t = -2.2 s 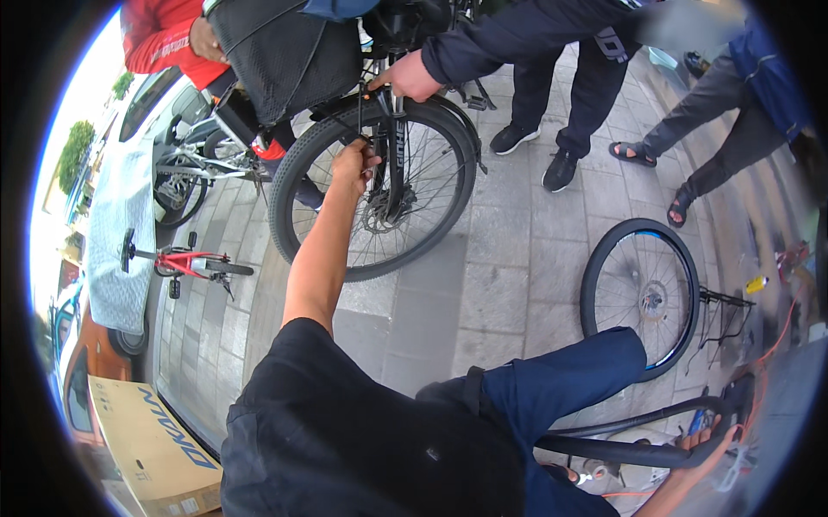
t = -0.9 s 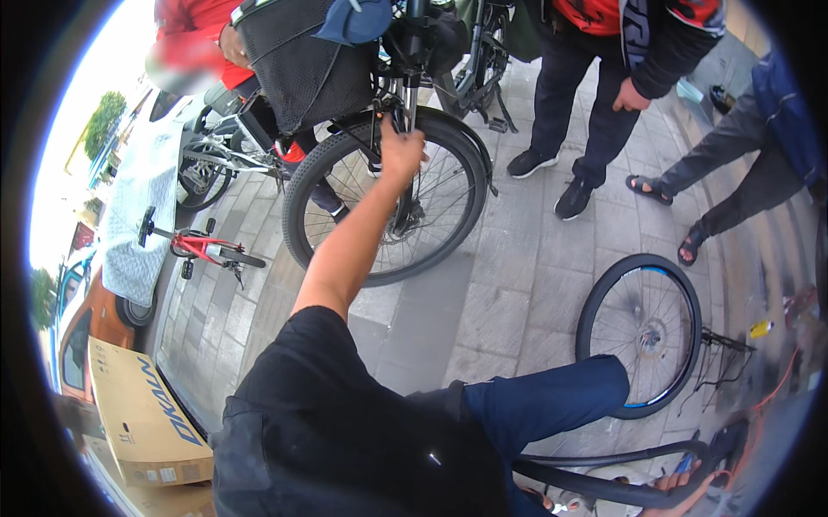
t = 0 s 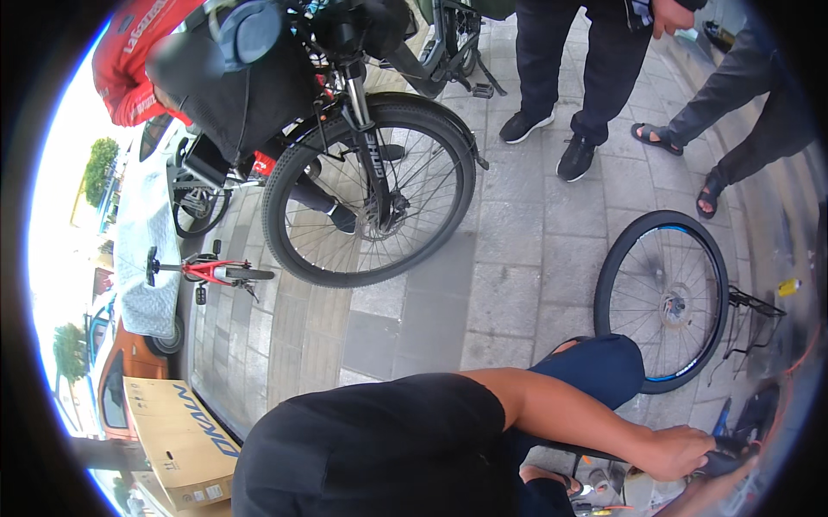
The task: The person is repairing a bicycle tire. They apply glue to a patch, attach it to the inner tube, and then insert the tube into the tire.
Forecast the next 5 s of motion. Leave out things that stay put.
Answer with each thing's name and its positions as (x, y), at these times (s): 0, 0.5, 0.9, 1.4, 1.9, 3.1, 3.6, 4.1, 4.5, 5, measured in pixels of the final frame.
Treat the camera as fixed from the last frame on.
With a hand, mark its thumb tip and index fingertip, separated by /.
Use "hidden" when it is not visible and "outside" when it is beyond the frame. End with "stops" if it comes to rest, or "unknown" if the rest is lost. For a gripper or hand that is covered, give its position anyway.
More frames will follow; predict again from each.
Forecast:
black rubber inner tube: (647, 459) (683, 421) (649, 432) (624, 464) (622, 466) (636, 464) (634, 469) (627, 497) (617, 487) (620, 478)
left hand: (699, 463)/(701, 454) (710, 433)/(707, 427) (702, 429)/(695, 421) (679, 480)/(671, 482) (652, 488)/(647, 473) (663, 490)/(661, 477) outside (653, 509)/(660, 485) (653, 475)/(649, 468) (661, 483)/(649, 481)
right hand: (758, 455)/(752, 440) (755, 398)/(744, 397) (752, 392)/(742, 397) (712, 465)/(695, 447) (707, 458)/(694, 448) (735, 459)/(703, 461) (712, 508)/(691, 505) (729, 474)/(699, 456) (708, 460)/(691, 441) (719, 478)/(695, 449)

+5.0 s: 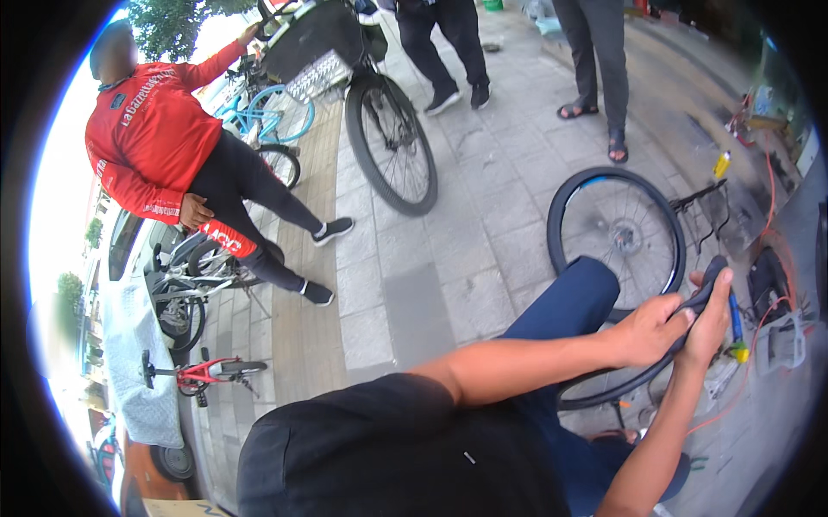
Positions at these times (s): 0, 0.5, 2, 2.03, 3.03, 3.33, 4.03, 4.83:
black rubber inner tube: (647, 343) (640, 340) (668, 329) (668, 329) (677, 348) (688, 349) (666, 345) (673, 351)
left hand: (683, 317)/(675, 328) (686, 315)/(676, 312) (711, 337)/(707, 321) (710, 336)/(705, 319) (697, 317)/(689, 324) (701, 324)/(701, 325) (694, 306)/(680, 307) (674, 377)/(664, 373)
right hand: (727, 271)/(693, 281) (712, 268)/(682, 277) (735, 301)/(719, 299) (733, 303)/(718, 300) (726, 334)/(709, 337) (718, 336)/(702, 341) (663, 347)/(665, 339) (724, 341)/(689, 336)

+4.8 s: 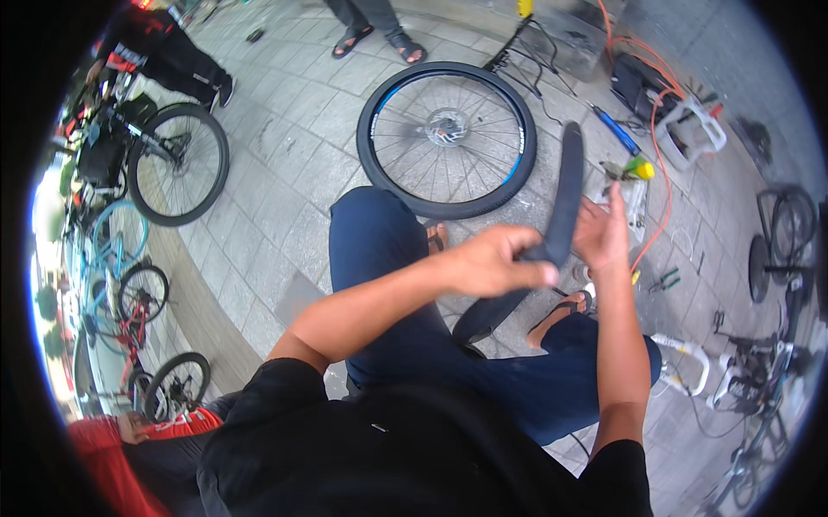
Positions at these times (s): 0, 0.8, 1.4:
black rubber inner tube: (537, 246) (520, 161) (492, 164)
left hand: (553, 276)/(543, 272) (366, 162)/(364, 171) (375, 156)/(372, 162)
right hand: (611, 182)/(569, 192) (543, 174)/(543, 167) (517, 225)/(527, 209)

